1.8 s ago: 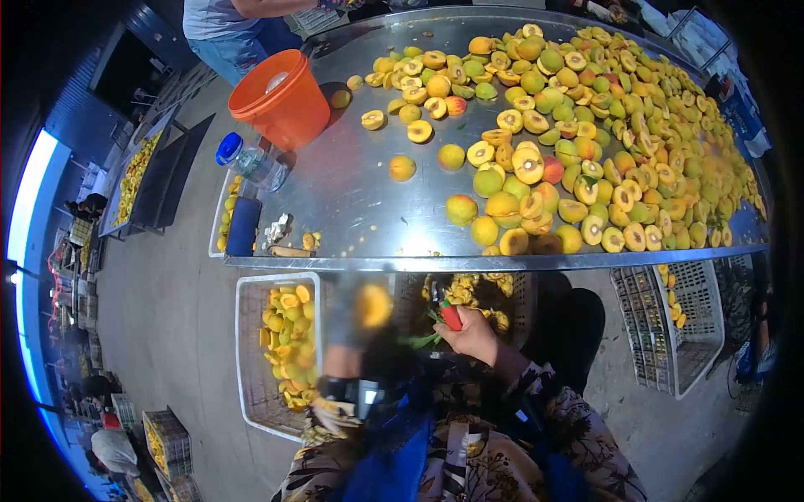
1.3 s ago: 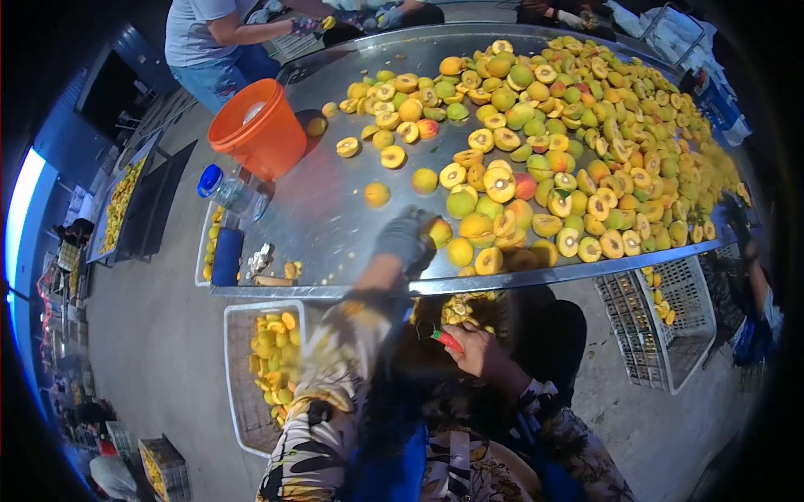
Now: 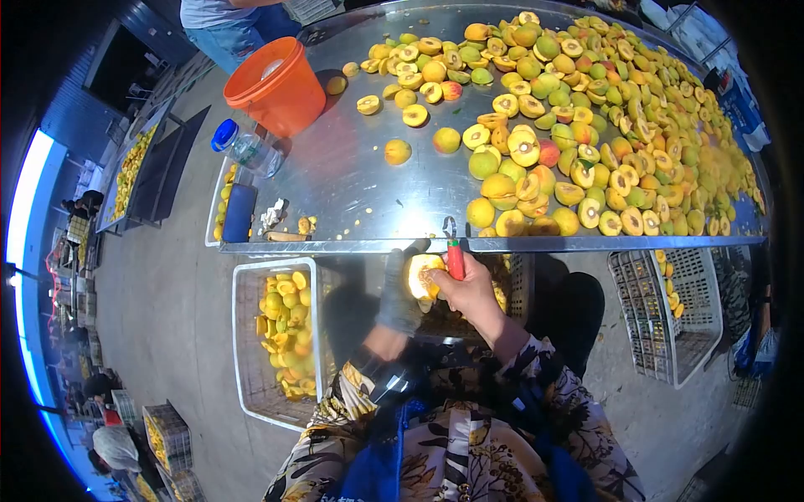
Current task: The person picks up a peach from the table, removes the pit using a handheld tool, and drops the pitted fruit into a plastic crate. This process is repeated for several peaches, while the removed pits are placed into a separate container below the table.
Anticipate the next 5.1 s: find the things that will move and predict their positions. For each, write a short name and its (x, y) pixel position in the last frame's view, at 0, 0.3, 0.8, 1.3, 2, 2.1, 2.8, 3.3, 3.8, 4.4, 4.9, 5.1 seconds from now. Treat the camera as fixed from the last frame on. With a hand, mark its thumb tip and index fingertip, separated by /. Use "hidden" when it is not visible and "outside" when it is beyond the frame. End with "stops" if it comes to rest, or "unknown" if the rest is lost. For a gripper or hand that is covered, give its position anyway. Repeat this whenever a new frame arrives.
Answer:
red-handled pitting tool: (455, 256) (451, 271) (442, 297) (440, 308) (466, 302) (453, 306) (441, 301) (440, 308) (438, 314) (455, 299) (489, 295) (479, 294)
yellow peach half: (426, 276) (420, 271) (432, 270) (432, 282) (413, 267) (414, 268) (426, 279) (421, 297) (419, 298) (422, 305) (347, 300) hidden
left hand: (395, 250)/(427, 246) (388, 249)/(420, 249) (415, 250)/(427, 246) (429, 261)/(434, 256) (399, 243)/(411, 244) (396, 245)/(409, 243) (413, 264)/(415, 258) (409, 282)/(408, 279) (410, 281)/(412, 279) (416, 287)/(419, 290) (336, 283)/(340, 277) (280, 306)/(266, 299)
right hand: (433, 271)/(442, 262) (435, 280)/(451, 275) (435, 308)/(447, 303) (436, 328)/(435, 321) (464, 309)/(468, 297) (455, 316)/(457, 300) (464, 296)/(457, 279) (480, 295)/(481, 278) (463, 313)/(450, 291) (478, 298)/(465, 276) (494, 294)/(494, 291) (488, 297)/(489, 291)

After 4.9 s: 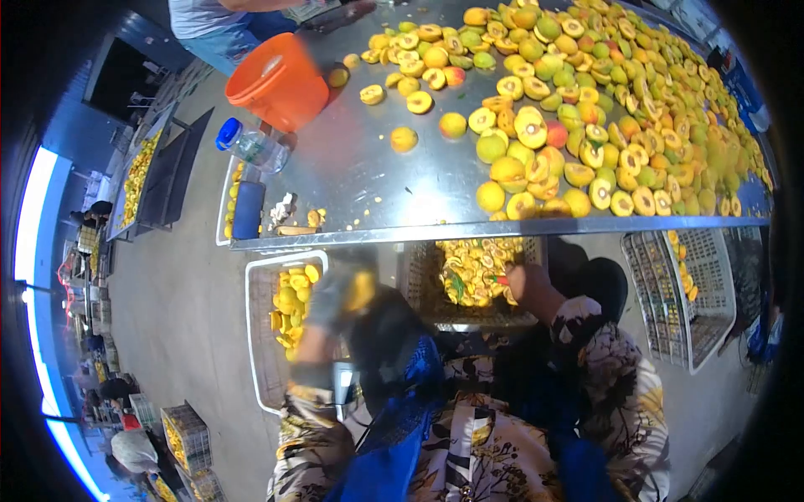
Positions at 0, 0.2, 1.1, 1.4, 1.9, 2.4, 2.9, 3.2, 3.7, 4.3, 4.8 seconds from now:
red-handled pitting tool: (502, 280) (492, 280) (504, 251) (457, 230) (463, 258) (458, 271) (451, 258) (453, 262) (445, 278) (450, 279) (446, 270)
orange-yellow peach half: (403, 138) (403, 138) (402, 155) (412, 199) (443, 227) (441, 248) (421, 237) (428, 235) (431, 250) (436, 246) (433, 241)
left hand: (347, 273)/(351, 267) (293, 299)/(278, 293) (401, 144)/(406, 142) (378, 173)/(415, 171) (407, 198)/(445, 199) (423, 206)/(448, 217) (382, 207)/(423, 208) (391, 203)/(427, 205) (421, 205)/(440, 218) (413, 205)/(441, 213) (416, 210)/(435, 213)
right hand: (508, 279)/(508, 276) (502, 282)/(502, 276) (496, 263)/(505, 229) (450, 247)/(459, 217) (458, 274)/(470, 259) (454, 291)/(461, 264) (445, 275)/(451, 251) (450, 276)/(457, 261) (450, 295)/(450, 279) (451, 293)/(451, 278) (445, 291)/(438, 279)

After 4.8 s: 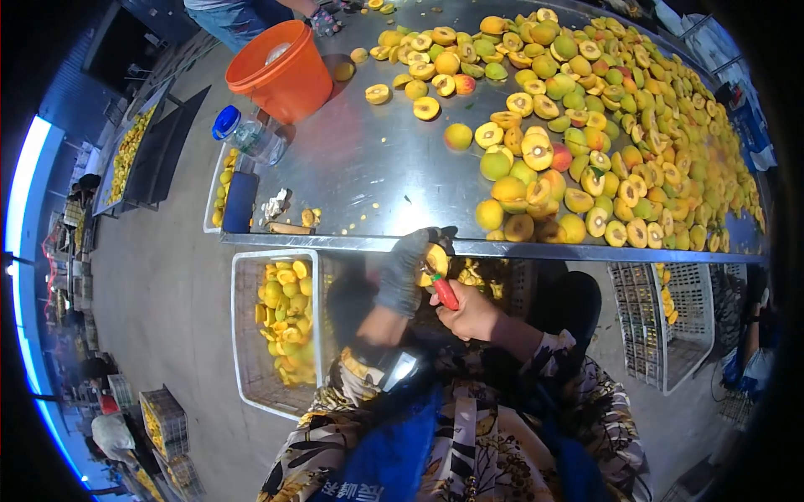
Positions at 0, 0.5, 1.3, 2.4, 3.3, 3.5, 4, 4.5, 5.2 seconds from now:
red-handled pitting tool: (443, 289) (441, 301) (438, 299) (484, 297) (492, 269) (490, 255) (452, 283) (451, 292) (479, 301)
yellow peach half: (489, 215) (489, 215) (489, 215) (489, 215) (450, 281) (461, 266) (434, 249) (443, 265) (425, 252)
left hand: (422, 231)/(439, 233) (421, 229)/(442, 244) (421, 225)/(441, 238) (439, 213)/(431, 202) (434, 219)/(471, 255) (431, 219)/(468, 228) (406, 218)/(438, 224) (431, 227)/(449, 241) (395, 220)/(436, 228)
right hand: (440, 310)/(435, 298) (437, 321)/(432, 311) (432, 329)/(425, 322) (487, 308)/(493, 297) (471, 286)/(482, 263) (467, 266)/(475, 252) (442, 294)/(459, 286) (459, 309)/(459, 293) (470, 333)/(462, 329)

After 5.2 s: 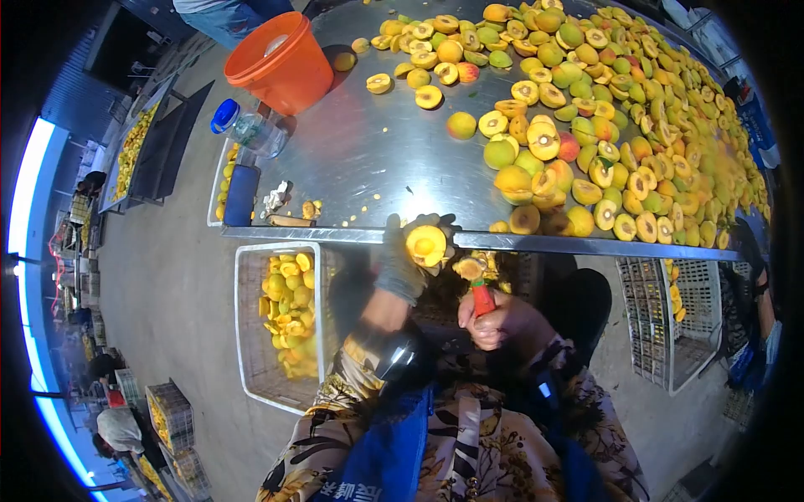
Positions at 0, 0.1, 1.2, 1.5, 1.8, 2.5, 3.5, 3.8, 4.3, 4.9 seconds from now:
red-handled pitting tool: (481, 296) (472, 304) (434, 277) (452, 293) (470, 304) (511, 267) (466, 300) (460, 297) (458, 303) (474, 302)
yellow peach half: (426, 245) (421, 241) (435, 250) (337, 255) hidden hidden hidden hidden hidden hidden
large orange-yellow peach half: (514, 183) (514, 183) (514, 183) (514, 183) (514, 183) (471, 215) (461, 268) (456, 266) (455, 272) hidden
left hand: (394, 212)/(437, 219) (392, 212)/(429, 215) (428, 233)/(438, 227) (318, 236)/(335, 234) (432, 204)/(425, 181) (456, 203)/(469, 190) (460, 239)/(469, 241) (452, 242)/(454, 238) (454, 239)/(468, 247) (416, 207)/(408, 185)
right hand: (470, 330)/(462, 325) (471, 328)/(469, 326) (429, 292)/(439, 281) (449, 304)/(462, 296) (485, 310)/(479, 288) (504, 282)/(516, 259) (467, 318)/(472, 304) (459, 314)/(461, 306) (453, 339)/(449, 330) (482, 315)/(485, 301)

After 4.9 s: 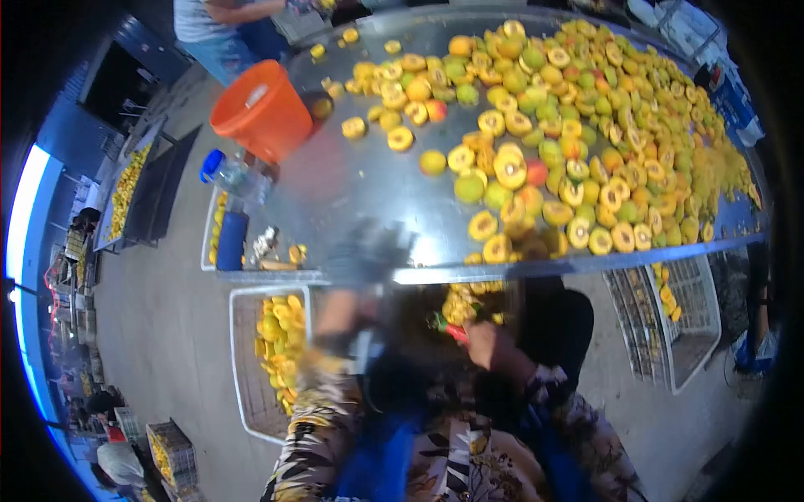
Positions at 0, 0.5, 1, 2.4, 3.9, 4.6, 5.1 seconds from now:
red-handled pitting tool: (455, 331) (516, 321) (476, 263) (430, 321) (507, 327) (464, 278) (439, 308)
yellow peach half: (482, 226) (480, 221) (443, 257) (422, 294) hidden hidden hidden
yellow peach half: (498, 248) (498, 248) (498, 248) (498, 248) (507, 243) (438, 274) (424, 278)
left hand: (390, 246)/(382, 227) (486, 233)/(481, 207) (424, 250)/(432, 226) (415, 264)/(424, 274) (516, 256)/(502, 232) (417, 259)/(429, 243) (402, 251)/(426, 255)
right hand: (464, 342)/(466, 329) (504, 331)/(515, 318) (451, 269)/(450, 258) (432, 338)/(428, 330) (505, 344)/(514, 333) (439, 286)/(438, 279) (436, 323)/(445, 311)

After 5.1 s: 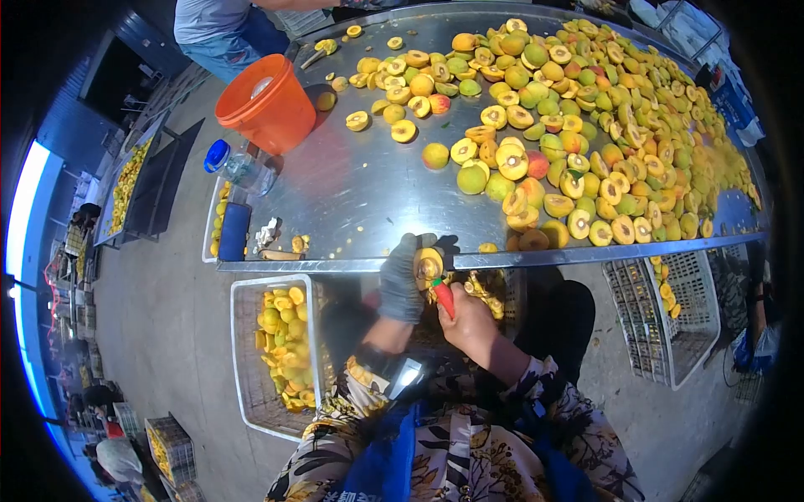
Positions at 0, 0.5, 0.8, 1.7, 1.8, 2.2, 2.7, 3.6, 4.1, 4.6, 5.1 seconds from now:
red-handled pitting tool: (442, 295) (441, 300) (432, 313) (508, 302) (513, 291) (453, 283) (448, 297) (462, 329) (498, 301) (508, 240) (448, 292)
yellow peach half: (428, 264) (435, 271) (430, 284) hidden hidden hidden hidden hidden hidden hidden hidden
green-skinned peach half: (471, 179) (471, 179) (471, 179) (477, 174) (474, 185) (433, 255) (448, 265) hidden hidden hidden hidden
yellow-green peach half: (477, 166) (477, 166) (477, 166) (477, 166) (477, 166) (477, 166) (477, 166) (477, 166) (482, 165) (484, 241) (417, 268)
left hand: (406, 237)/(430, 241) (418, 243)/(435, 248) (430, 249)/(442, 263) (491, 180)/(482, 171) (475, 173)/(484, 172) (418, 230)/(435, 228) (439, 239)/(444, 242) (334, 253)/(337, 256) (492, 180)/(476, 160) (487, 263)/(476, 213) (393, 239)/(417, 242)
right hand: (439, 310)/(448, 298) (435, 319)/(434, 310) (425, 341)/(420, 334) (500, 317)/(510, 304) (501, 304)/(509, 285) (446, 297)/(458, 289) (450, 313)/(455, 303) (477, 328)/(477, 325) (499, 315)/(506, 292) (491, 250)/(492, 243) (439, 304)/(452, 284)

